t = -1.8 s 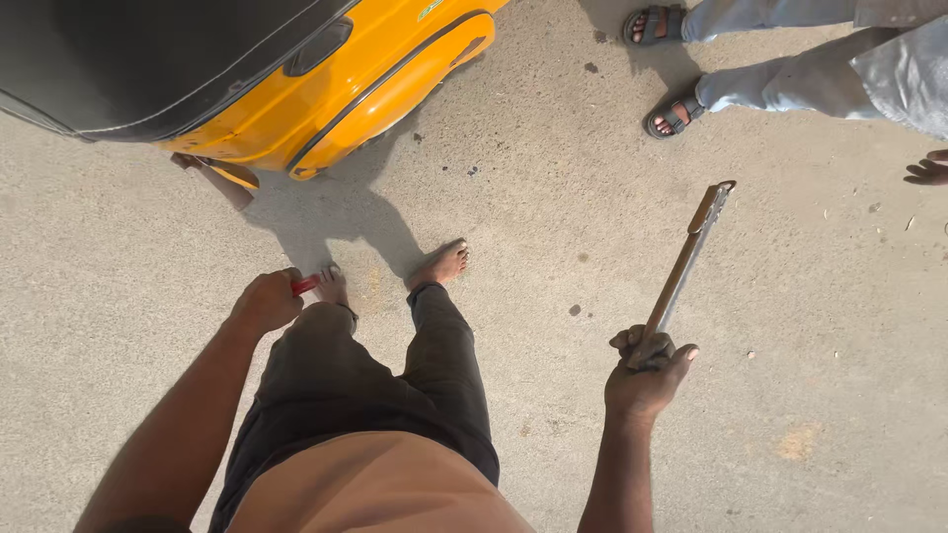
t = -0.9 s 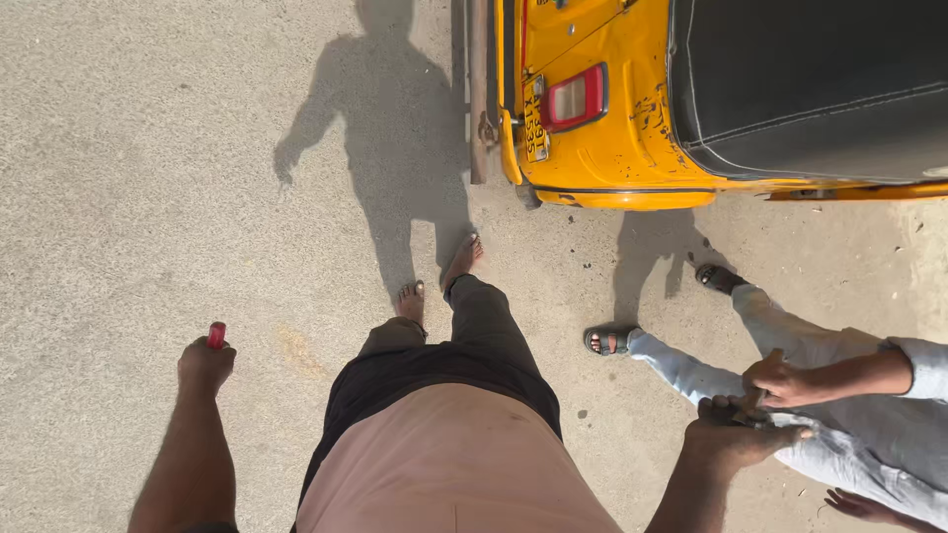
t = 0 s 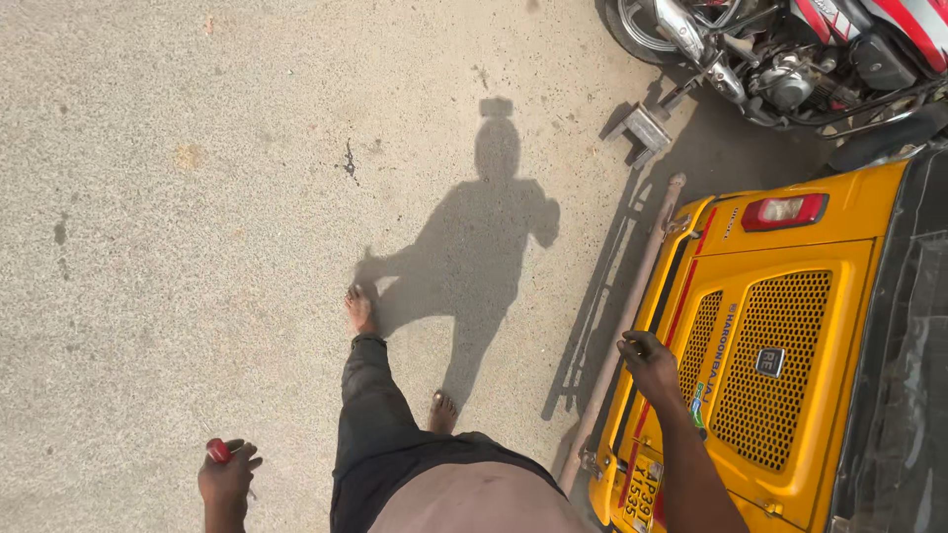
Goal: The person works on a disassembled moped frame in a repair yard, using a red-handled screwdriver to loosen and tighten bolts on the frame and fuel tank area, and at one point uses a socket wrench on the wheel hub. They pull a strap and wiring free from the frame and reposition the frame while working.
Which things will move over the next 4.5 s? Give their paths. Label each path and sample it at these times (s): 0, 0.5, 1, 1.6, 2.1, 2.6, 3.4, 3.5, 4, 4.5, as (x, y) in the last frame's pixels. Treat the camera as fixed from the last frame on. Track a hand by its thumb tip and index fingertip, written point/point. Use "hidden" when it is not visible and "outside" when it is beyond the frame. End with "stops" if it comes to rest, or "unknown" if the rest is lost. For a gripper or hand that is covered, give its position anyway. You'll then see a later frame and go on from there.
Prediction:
red-handled screwdriver: (218, 450) (252, 189) outside outside outside outside outside outside outside outside
left hand: (256, 435)/(245, 431) (277, 196)/(264, 189) outside outside outside outside outside outside outside outside
right hand: (620, 343)/(624, 337) (509, 297)/(514, 311) (589, 69)/(588, 87) outside outside outside outside outside outside outside

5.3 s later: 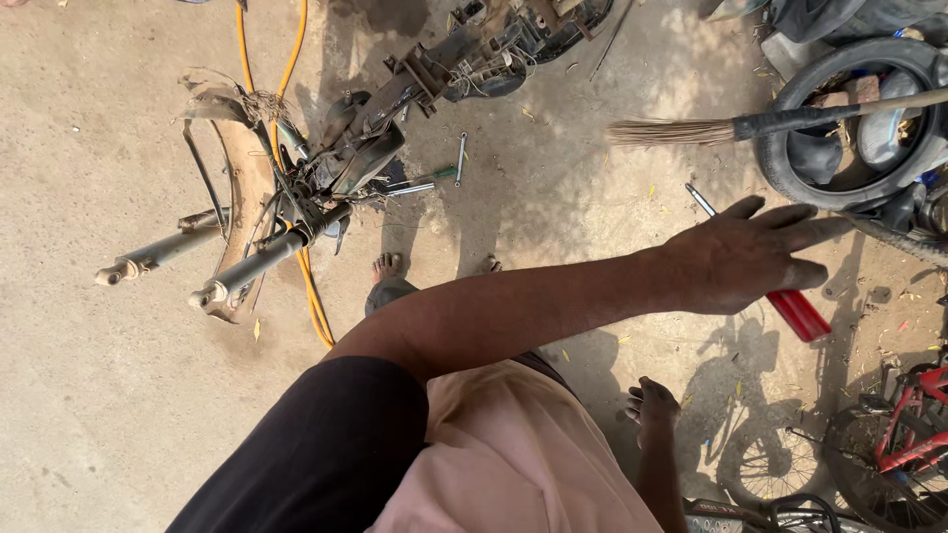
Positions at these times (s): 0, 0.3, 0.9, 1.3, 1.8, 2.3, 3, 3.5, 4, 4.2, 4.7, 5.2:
red-handled screwdriver: (776, 290) (556, 341) (433, 234) (449, 277) (411, 214) (401, 221) (400, 221) (403, 214) (403, 217) (405, 215) (396, 209) (401, 217)
long-handled straw broom: (792, 118) (756, 137) (756, 137) (756, 137) hidden hidden hidden hidden hidden hidden hidden hidden
left hand: (769, 282)/(821, 275) (553, 331)/(554, 328) (473, 265)/(497, 240) (375, 182)/(334, 127) (389, 182)/(339, 130) stops
right hand: (640, 368)/(637, 369) (599, 354)/(588, 352) (477, 276)/(477, 276) (454, 284)/(453, 289) (412, 218)/(415, 228) (407, 228)/(407, 237) (406, 224)/(403, 243) (409, 214)/(415, 236) (402, 217)/(414, 240) (400, 216)/(417, 232) (402, 211)/(412, 237) (395, 219)/(410, 238)

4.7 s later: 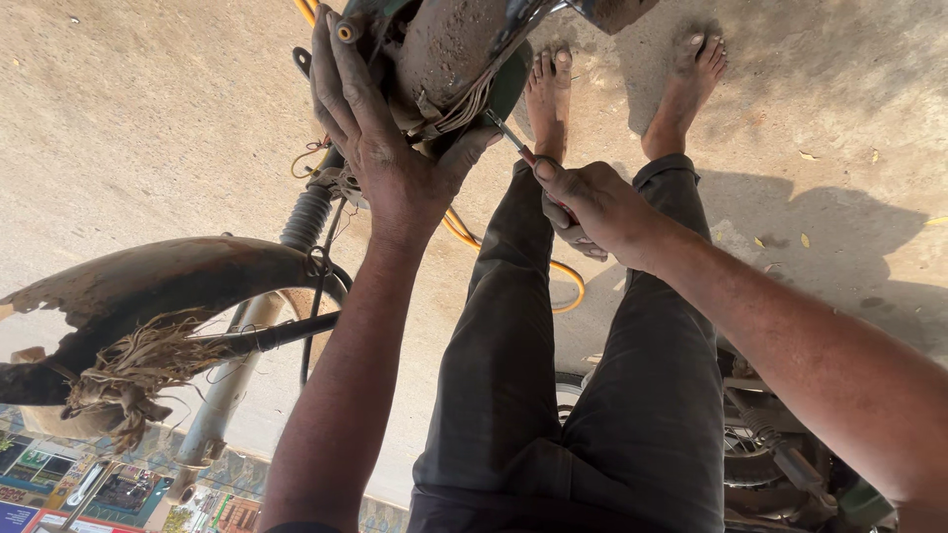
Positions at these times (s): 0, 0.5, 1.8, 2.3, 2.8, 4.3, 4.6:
red-handled screwdriver: (533, 160) (548, 169) (555, 177) (554, 172) (565, 199) (589, 182) (582, 205)
left hand: (504, 136)/(344, 56) (511, 136)/(349, 53) (512, 141)/(356, 49) (511, 142)/(357, 50) (511, 153)/(358, 70) (417, 31)/(402, 41) (487, 215)/(439, 193)
right hand: (548, 169)/(575, 223) (535, 184)/(570, 213) (552, 195)/(578, 199) (552, 185)/(582, 217) (582, 233)/(561, 193) (592, 207)/(600, 187) (673, 190)/(637, 171)

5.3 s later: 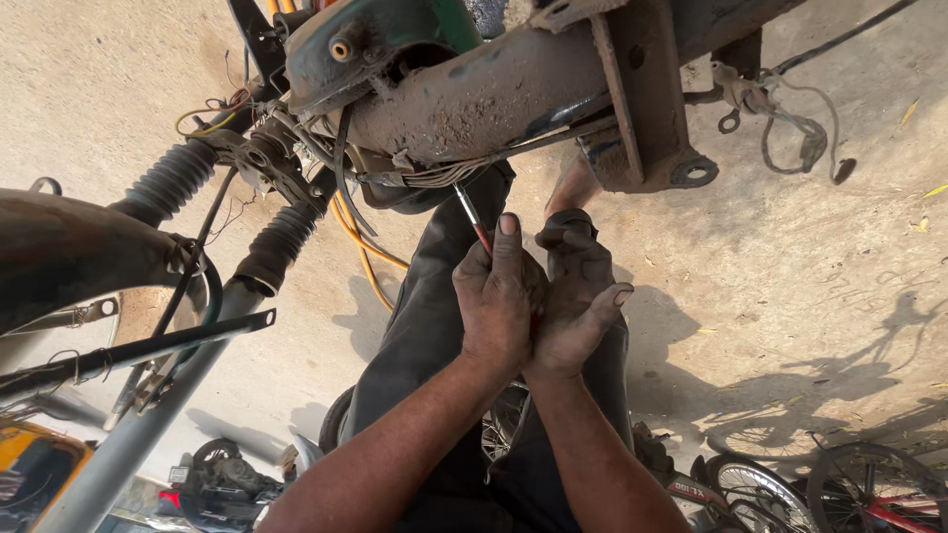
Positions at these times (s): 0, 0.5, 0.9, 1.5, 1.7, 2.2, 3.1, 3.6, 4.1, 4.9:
red-handled screwdriver: (487, 244) (476, 236) (482, 264) (476, 249) (474, 246) (481, 261) (460, 235) hidden hidden hidden
left hand: (510, 224)/(518, 272) (488, 227)/(487, 277) (485, 198)/(496, 238) (533, 277)/(532, 263) (520, 293)/(527, 276) (495, 240)/(524, 263) (485, 200)/(482, 253) (507, 214)/(495, 262) (507, 220)/(478, 263) (504, 254)/(508, 282)
right hand: (627, 296)/(563, 239) (509, 339)/(527, 254) (500, 281)/(481, 296) (472, 267)/(478, 266) (465, 263)/(476, 252) (507, 284)/(482, 280) (456, 338)/(459, 311) (483, 322)/(486, 322) (484, 349)/(493, 339) (470, 337)/(487, 311)

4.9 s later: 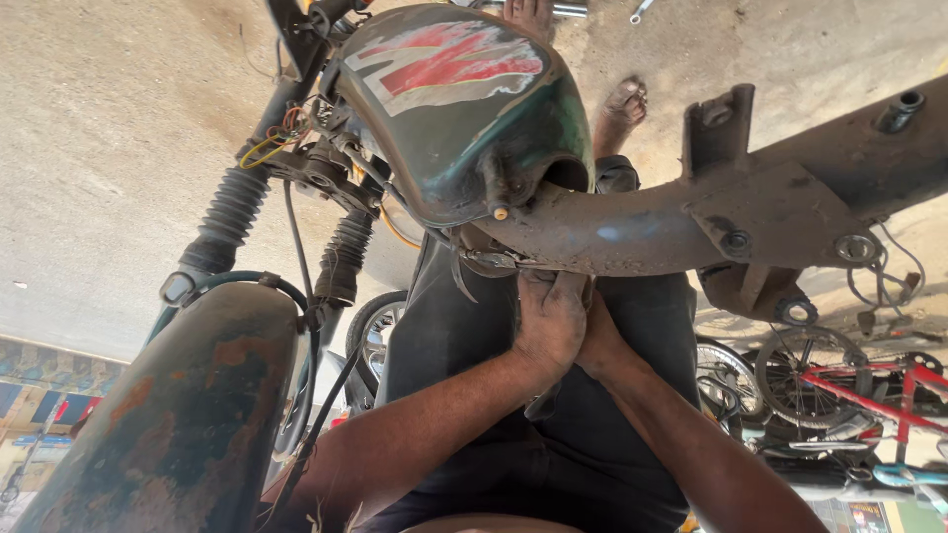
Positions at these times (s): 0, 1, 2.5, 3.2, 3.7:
red-handled screwdriver: hidden (581, 305) hidden (578, 245) (587, 247)
left hand: (581, 263)/(585, 289) (577, 240)/(573, 291) (586, 234)/(575, 262) (577, 252)/(570, 244) (497, 222)/(468, 210)
right hand: (533, 317)/(543, 289) (564, 320)/(560, 310) (544, 258)/(554, 259) (554, 262)/(570, 273) (564, 265)/(576, 277)

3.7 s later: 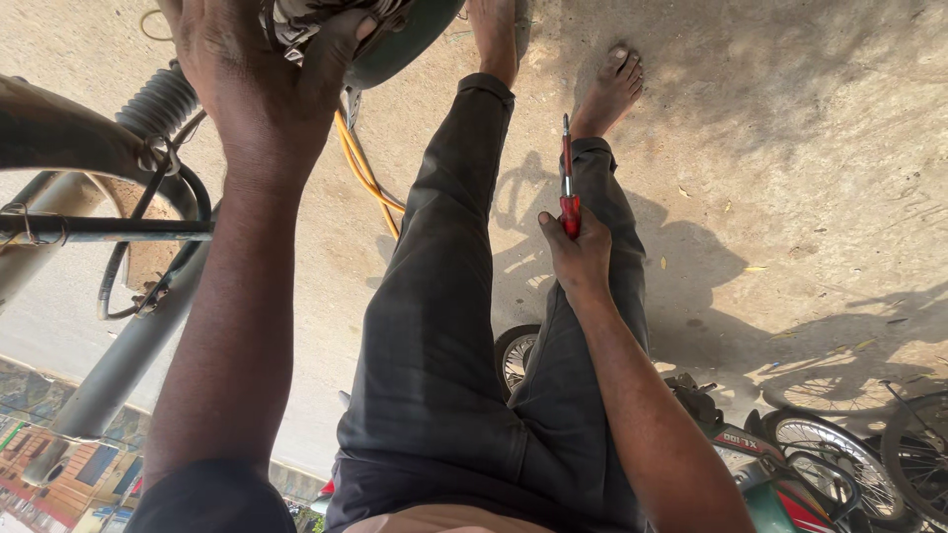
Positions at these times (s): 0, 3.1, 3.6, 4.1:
left hand: (363, 23)/outside outside outside outside

